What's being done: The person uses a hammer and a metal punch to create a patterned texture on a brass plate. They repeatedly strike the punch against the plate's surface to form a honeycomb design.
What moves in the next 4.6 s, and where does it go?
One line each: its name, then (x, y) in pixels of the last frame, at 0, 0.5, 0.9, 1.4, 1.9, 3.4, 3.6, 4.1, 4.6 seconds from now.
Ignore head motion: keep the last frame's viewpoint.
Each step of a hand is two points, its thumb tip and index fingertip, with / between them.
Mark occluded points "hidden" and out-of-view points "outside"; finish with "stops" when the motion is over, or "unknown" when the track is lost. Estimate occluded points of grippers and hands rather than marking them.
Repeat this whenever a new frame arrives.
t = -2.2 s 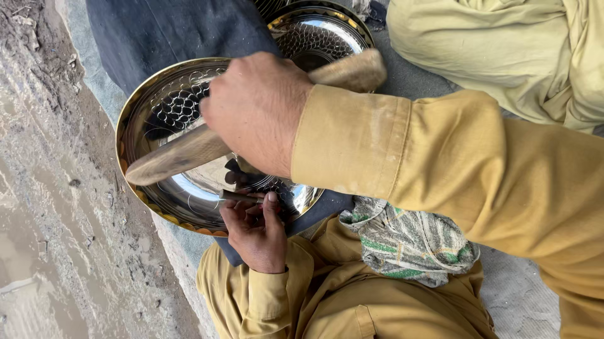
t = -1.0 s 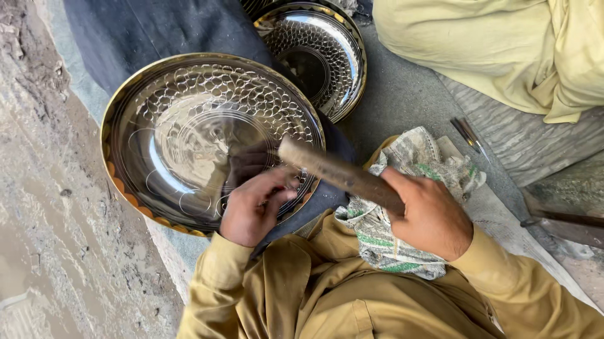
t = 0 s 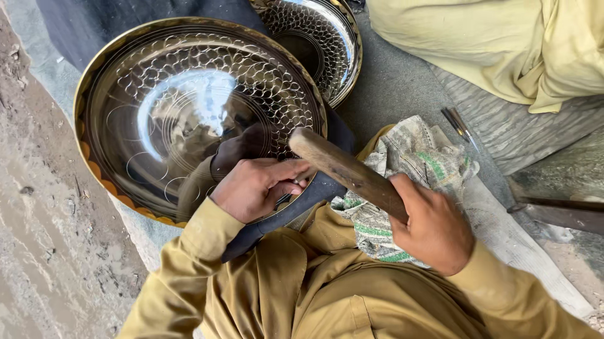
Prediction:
wooden stick mallet: (354, 176) (392, 182) (374, 193) (381, 195) (373, 168) (359, 171) (368, 181) (369, 153) (332, 118)
small metal punch: (304, 175) (312, 183) (324, 199) (320, 197) (279, 179) (310, 183) (316, 187) (295, 170) (253, 160)
left hand: (296, 190)/(309, 163) (303, 200)/(316, 173) (292, 201)/(329, 193) (299, 204)/(324, 188) (285, 186)/(292, 161) (296, 199)/(316, 175) (294, 200)/(319, 181) (286, 183)/(294, 160) (269, 176)/(254, 156)
right hand: (388, 208)/(392, 186) (375, 209)/(401, 192) (373, 217)/(393, 197) (370, 212)/(385, 191) (372, 206)/(385, 187) (374, 212)/(386, 192) (371, 215)/(386, 195) (380, 203)/(383, 181) (376, 153)/(372, 118)

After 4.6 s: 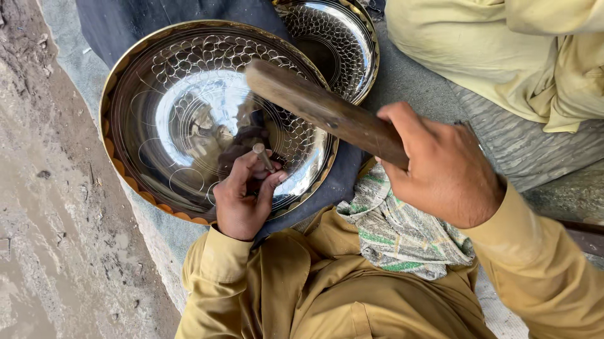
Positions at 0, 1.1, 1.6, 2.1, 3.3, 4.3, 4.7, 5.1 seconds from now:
wooden stick mallet: (344, 121) (375, 166) (332, 136) (310, 128) (348, 188) (370, 125) (348, 147) (363, 146)
small metal punch: (264, 158) (309, 176) (247, 160) (236, 167) (295, 176) hidden hidden (268, 156)
left hand: (279, 175)/(265, 154) (291, 185)/(313, 164) (265, 174)/(244, 153) (261, 172)/(242, 159) (282, 180)/(304, 170) (255, 174)/(238, 167) (268, 171)/(266, 158) (272, 165)/(272, 137)
right hand: (386, 158)/(385, 122) (370, 211)/(380, 188) (387, 172)/(377, 144) (374, 160)/(356, 118) (375, 222)/(383, 195) (321, 141)/(318, 116) (406, 155)/(392, 136) (384, 188)/(392, 168)

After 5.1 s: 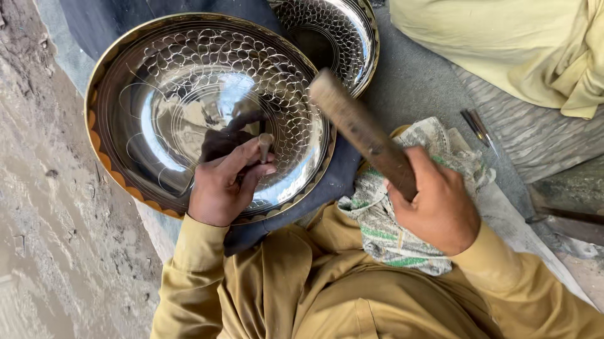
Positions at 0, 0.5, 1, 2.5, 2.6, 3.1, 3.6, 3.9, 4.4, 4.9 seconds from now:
wooden stick mallet: (366, 137) (327, 137) (341, 119) (402, 97) (368, 109) (362, 77) (423, 127) (402, 91) (329, 76) (364, 114)
small metal punch: (265, 149) (266, 151) (266, 153) (219, 231) (225, 224) (227, 207) (257, 138) (285, 125) (269, 125) (289, 128)
large patterned brass plate: (210, 119) (210, 119) (210, 119) (210, 119) (210, 119) (249, 132) (192, 141) stops
left hand: (269, 159)/(268, 129) (261, 163)/(248, 146) (270, 170)/(263, 145) (246, 233)/(222, 226) (250, 227)/(227, 220) (249, 215)/(228, 199) (275, 151)/(253, 117) (291, 148)/(281, 113) (281, 140)/(262, 111) (292, 143)/(287, 109)
right hand: (388, 181)/(398, 160) (373, 137)/(356, 112) (394, 154)/(386, 116) (400, 150)/(415, 129) (372, 152)/(383, 118) (350, 129)/(357, 103) (385, 157)/(400, 142) (428, 130)/(441, 88) (422, 101)/(393, 74) (419, 143)/(413, 106)

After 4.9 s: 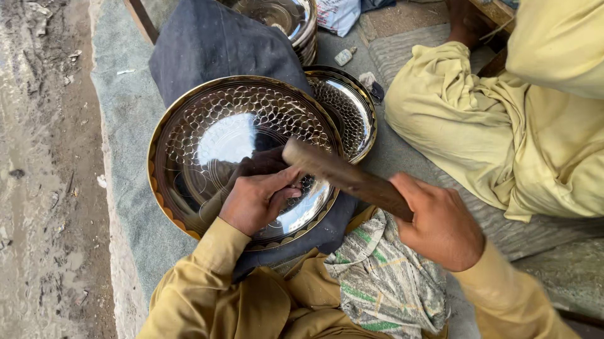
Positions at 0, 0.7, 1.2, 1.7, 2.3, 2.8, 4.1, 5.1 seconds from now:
wooden stick mallet: (357, 183) (380, 172) (331, 142) (355, 184) (385, 171) (327, 167) (344, 204) (347, 158)
small metal punch: (297, 179) (297, 174) (277, 176) (303, 178) (300, 175) hidden (298, 191) hidden
left hand: (296, 192)/(300, 164) (291, 193)/(298, 167) (282, 189)/(275, 164) (296, 193)/(302, 171) (294, 192)/(298, 165) (278, 187)/(267, 175) (285, 201)/(308, 183) (264, 197)/(247, 187)
right hand: (395, 214)/(394, 185) (391, 217)/(405, 192) (388, 184)/(375, 155) (384, 222)/(385, 195) (386, 215)/(401, 198) (376, 178)/(364, 153) (365, 237)/(371, 216) (307, 164)/(307, 150)

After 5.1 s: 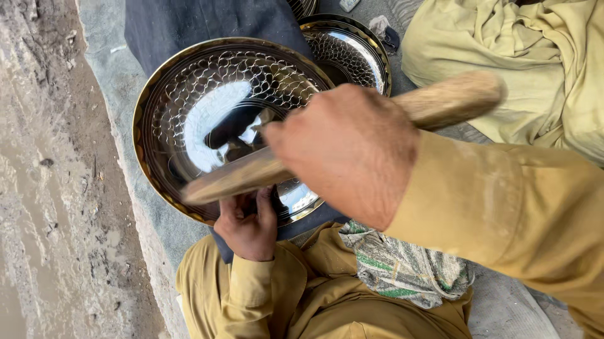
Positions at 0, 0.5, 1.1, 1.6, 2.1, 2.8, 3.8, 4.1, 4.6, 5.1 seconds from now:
wooden stick mallet: (344, 137) (328, 145) (341, 151) (365, 169) (351, 137) (330, 159) (332, 165) (301, 154) (313, 146) (326, 134)
small metal punch: hidden hidden (291, 159) (266, 164) (241, 169) hidden hidden (250, 174) (234, 184) (260, 173)
left hand: (263, 185)/(242, 177) (262, 186)/(245, 178) (292, 177)/(296, 144) (288, 180)/(303, 156) (266, 177)/(252, 172) (277, 178)/(277, 164) (274, 181)/(275, 161) (267, 180)/(254, 172) (263, 184)/(247, 184) (270, 186)/(266, 167)
right hand: (297, 150)/(294, 134) (284, 161)/(287, 143) (390, 190)/(386, 149) (396, 206)/(397, 168) (378, 185)/(388, 148) (382, 184)/(373, 153) (378, 193)/(377, 166) (353, 159)/(339, 142) (313, 149)/(318, 133) (376, 160)/(374, 143)

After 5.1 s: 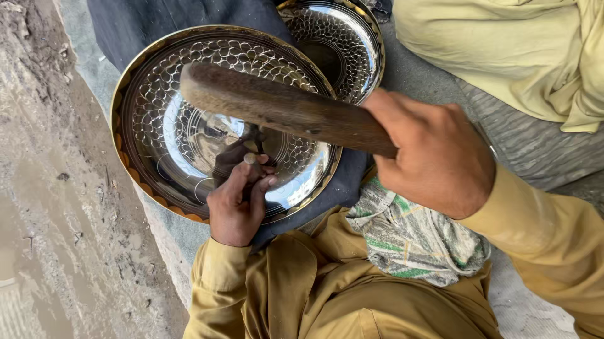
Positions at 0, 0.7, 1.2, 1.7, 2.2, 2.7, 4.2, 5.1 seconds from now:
wooden stick mallet: (311, 116) (365, 176) (325, 110) (306, 142) (250, 139) (335, 117) (364, 144) (298, 113)
small metal punch: (253, 165) (302, 175) (248, 165) (232, 180) (217, 193) hidden (245, 163) (225, 178)
left hand: (265, 177)/(258, 157) (282, 189)/(302, 168) (254, 182)/(250, 159) (250, 187)/(220, 177) (249, 191)/(222, 186) (259, 180)/(237, 173) (261, 175)/(237, 154) (258, 179)/(232, 168)
right hand: (370, 138)/(365, 120) (359, 220)/(372, 204) (376, 157)/(375, 129) (269, 166)/(277, 153) (230, 154)/(239, 126) (284, 149)/(299, 133) (367, 198)/(384, 180) (283, 118)/(274, 96)

